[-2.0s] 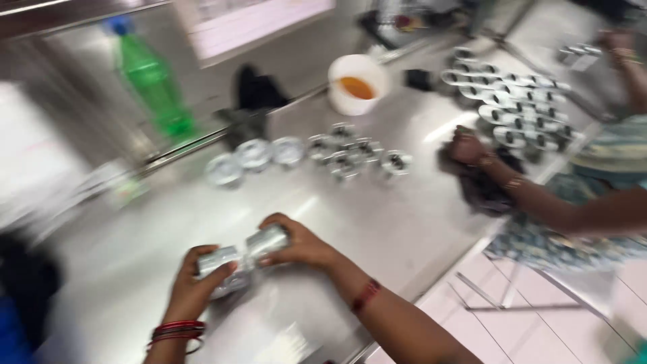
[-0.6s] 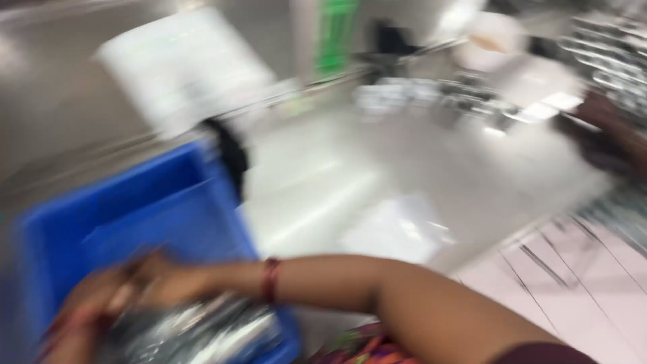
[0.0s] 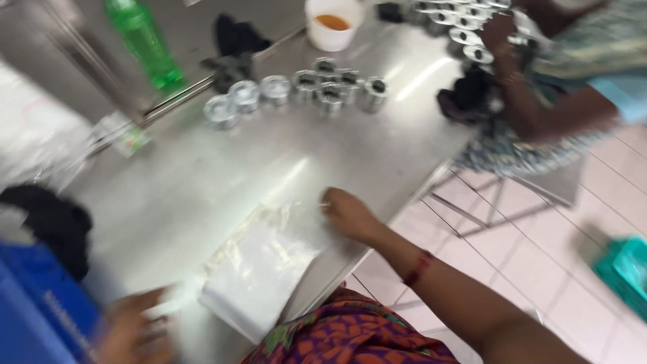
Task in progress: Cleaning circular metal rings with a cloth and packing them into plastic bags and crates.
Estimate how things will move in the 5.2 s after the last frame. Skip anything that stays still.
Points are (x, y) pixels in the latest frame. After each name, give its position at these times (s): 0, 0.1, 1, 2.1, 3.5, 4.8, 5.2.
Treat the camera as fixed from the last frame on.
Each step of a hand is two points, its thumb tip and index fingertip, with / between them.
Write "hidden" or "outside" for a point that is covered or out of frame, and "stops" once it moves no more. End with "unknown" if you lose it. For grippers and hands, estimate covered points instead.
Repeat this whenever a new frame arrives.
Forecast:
metal ring: (331, 98) (331, 98) (330, 148) (288, 173) (253, 117) stops
metal ring: (306, 85) (306, 85) (306, 85) (306, 85) (275, 178) (294, 133) (274, 91)
clear plastic bag: hidden hidden (282, 195) (292, 176) (255, 119) stops
left hand: (153, 312)/(159, 291) (251, 298)/(248, 269) (307, 209)/(304, 210) (292, 200)/(285, 189) (290, 202)/(288, 199) (294, 191)/(280, 185) (292, 214)/(291, 218)
right hand: (324, 209)/(322, 201) (339, 198)/(336, 193) (333, 174)/(325, 143) (299, 198)/(296, 186) (307, 187)/(302, 182) (307, 179)/(306, 166) (356, 105)/(375, 72)

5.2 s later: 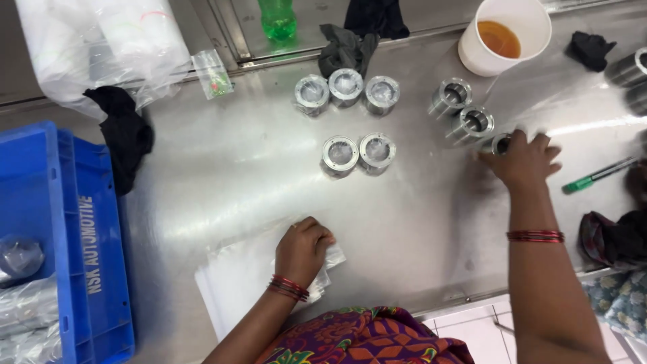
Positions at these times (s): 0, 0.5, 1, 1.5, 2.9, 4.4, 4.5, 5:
metal ring: (500, 149) (349, 228) (343, 221) (353, 215) (359, 116) stops
metal ring: (472, 125) (472, 125) (472, 125) (472, 125) (361, 222) (381, 184) stops
metal ring: (451, 97) (451, 97) (451, 97) (451, 97) (451, 97) (444, 101) (444, 126) (349, 248)
clear plastic bag: (321, 251) (297, 217) (354, 226) (353, 221) (359, 120) stops
clear plastic bag: hidden hidden hidden hidden hidden (310, 240) (295, 235) (315, 231)
left hand: (331, 242)/(328, 244) (343, 229)/(341, 225) (333, 228)/(332, 216) (343, 224)/(340, 210) (347, 228)/(349, 224) (324, 241)/(324, 243) (324, 237)/(326, 238) (345, 247)/(345, 243)
right hand: (473, 154)/(522, 127) (367, 233)/(370, 204) (335, 227)/(343, 212) (352, 224)/(357, 211) (362, 261)/(352, 210) (429, 121)/(456, 86) (428, 142)/(451, 107) (370, 243)/(370, 225)

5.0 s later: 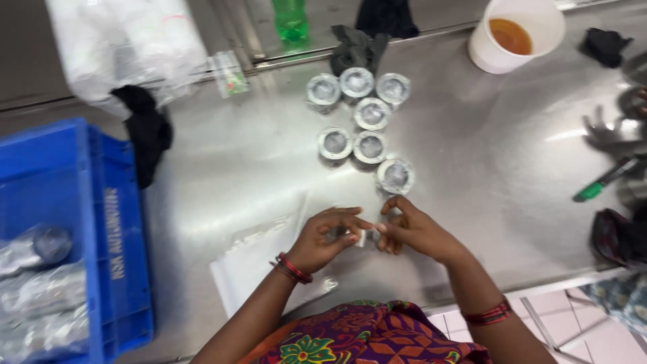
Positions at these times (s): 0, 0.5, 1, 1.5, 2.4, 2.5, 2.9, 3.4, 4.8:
metal ring: (335, 146) (335, 146) (335, 146) (335, 146) (302, 178) (298, 182) (281, 199) (63, 228) (79, 234)
metal ring: (369, 149) (369, 149) (369, 149) (369, 149) (328, 178) (322, 182) (301, 197) (67, 225) (95, 228)
metal ring: (395, 177) (395, 177) (395, 177) (395, 177) (352, 187) (346, 189) (323, 194) (81, 216) (105, 224)
metal ring: (362, 236) (333, 230) (346, 216) (398, 162) (398, 174) (398, 175) (334, 197) (74, 217) hidden
clear plastic bag: (329, 220) (361, 236) (359, 216) (400, 164) hidden hidden hidden hidden hidden
left hand: (357, 236)/(358, 232) (336, 236)/(335, 217) (344, 218)/(342, 204) (336, 188)/(330, 151) (386, 149)/(383, 132) (376, 153)/(375, 139) (298, 219)/(291, 182) (88, 256)/(67, 193) (113, 241)/(136, 194)
right hand: (382, 234)/(382, 218) (338, 231)/(346, 214) (360, 216)/(351, 197) (420, 173)/(417, 151) (389, 197)/(399, 157) (389, 196)/(399, 154) (316, 222)/(323, 169) (95, 248)/(73, 169) (116, 243)/(100, 205)

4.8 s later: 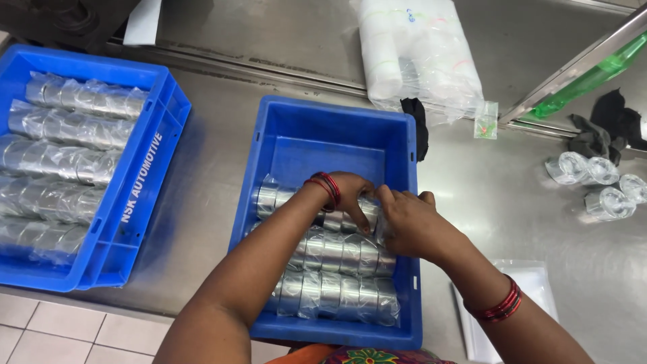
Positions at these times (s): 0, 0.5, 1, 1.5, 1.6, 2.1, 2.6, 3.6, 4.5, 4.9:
metal ring: (607, 205) (607, 205) (607, 205) (604, 193) (596, 193) (626, 177) (631, 180) (373, 177) (365, 177) (362, 177)
bagged metal ring: (566, 168) (566, 168) (566, 168) (566, 168) (566, 168) (565, 161) (497, 164) (316, 174) (312, 169) (310, 167)
bagged metal ring: (598, 172) (598, 172) (598, 172) (598, 172) (598, 172) (598, 172) (523, 173) (335, 176) (330, 172) (327, 170)
bagged metal ring: (632, 188) (632, 188) (632, 188) (632, 188) (632, 188) hidden hidden (356, 177) (349, 174) (346, 173)
left hand: (364, 234)/(370, 196) (346, 183)/(331, 175) (328, 187)/(310, 191) (452, 175)/(453, 146) (509, 186)/(517, 152) (565, 178)/(567, 146) (590, 174)/(589, 163) (333, 136)/(328, 143) (328, 182)/(320, 164) (392, 263)/(388, 226)
right hand: (390, 241)/(383, 202) (376, 186)/(372, 155) (333, 220)/(334, 198) (569, 186)/(640, 188) (565, 190)/(629, 188) (594, 190)/(627, 166) (602, 190)/(629, 170) (380, 147)/(367, 148) (421, 190)/(435, 160) (577, 161)/(610, 141)

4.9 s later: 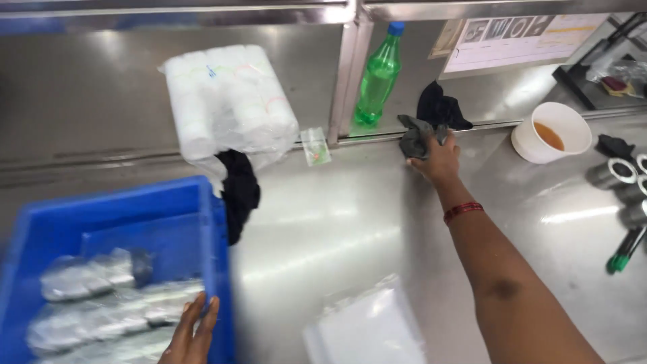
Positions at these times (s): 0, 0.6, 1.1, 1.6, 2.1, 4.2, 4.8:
grey cloth: (420, 139) (403, 138) (400, 223) (472, 288) (585, 222) hidden hidden
black cloth: (442, 107) (404, 112) (368, 234) (451, 251) (586, 192) hidden hidden
small black cloth: (616, 148) (616, 148) (616, 148) (616, 148) (616, 148) (606, 132) (629, 120)
left hand: (222, 341)/(211, 299) (240, 362)/(195, 320) (355, 351)/(329, 297) (388, 339)/(369, 290) (351, 334)/(334, 291) unknown
right hand: (413, 156)/(431, 129) (411, 133)/(414, 122) (397, 242)/(391, 218) (456, 294)/(456, 262) (572, 215)/(588, 202) (625, 138)/(624, 136) outside/(640, 113)

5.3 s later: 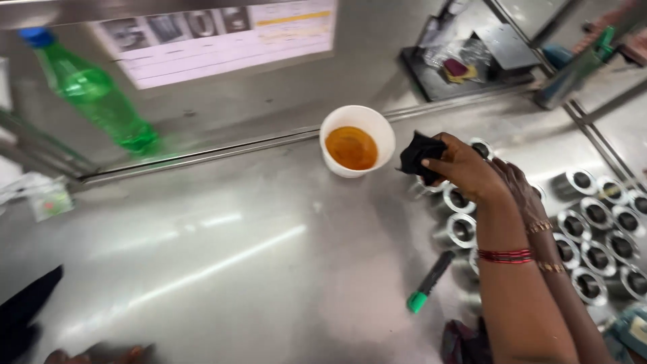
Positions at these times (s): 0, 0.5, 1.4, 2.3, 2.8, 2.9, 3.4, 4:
small black cloth: (422, 157) (361, 146) (368, 119) (443, 229) (408, 261) (416, 269) (476, 282) (387, 296)
metal ring: (440, 183) (440, 183) (440, 183) (420, 223) (370, 257) (342, 251) (272, 241) (272, 241)
metal ring: (458, 231) (458, 231) (458, 231) (458, 231) (458, 231) (458, 231) (429, 252) (387, 293)
left hand: (126, 343)/(89, 361) outside (227, 274)/(212, 253) (423, 203)/(412, 217) (376, 270)/(358, 239) (352, 263)/(339, 233) (433, 279)/(451, 239) (423, 323)/(412, 284)
right hand: (422, 161)/(422, 150) (363, 147)/(360, 132) (371, 124)/(367, 114) (448, 238)/(457, 213) (418, 265)/(418, 230) (464, 251)/(457, 222) (521, 248)/(484, 226) (550, 236)/(521, 215)

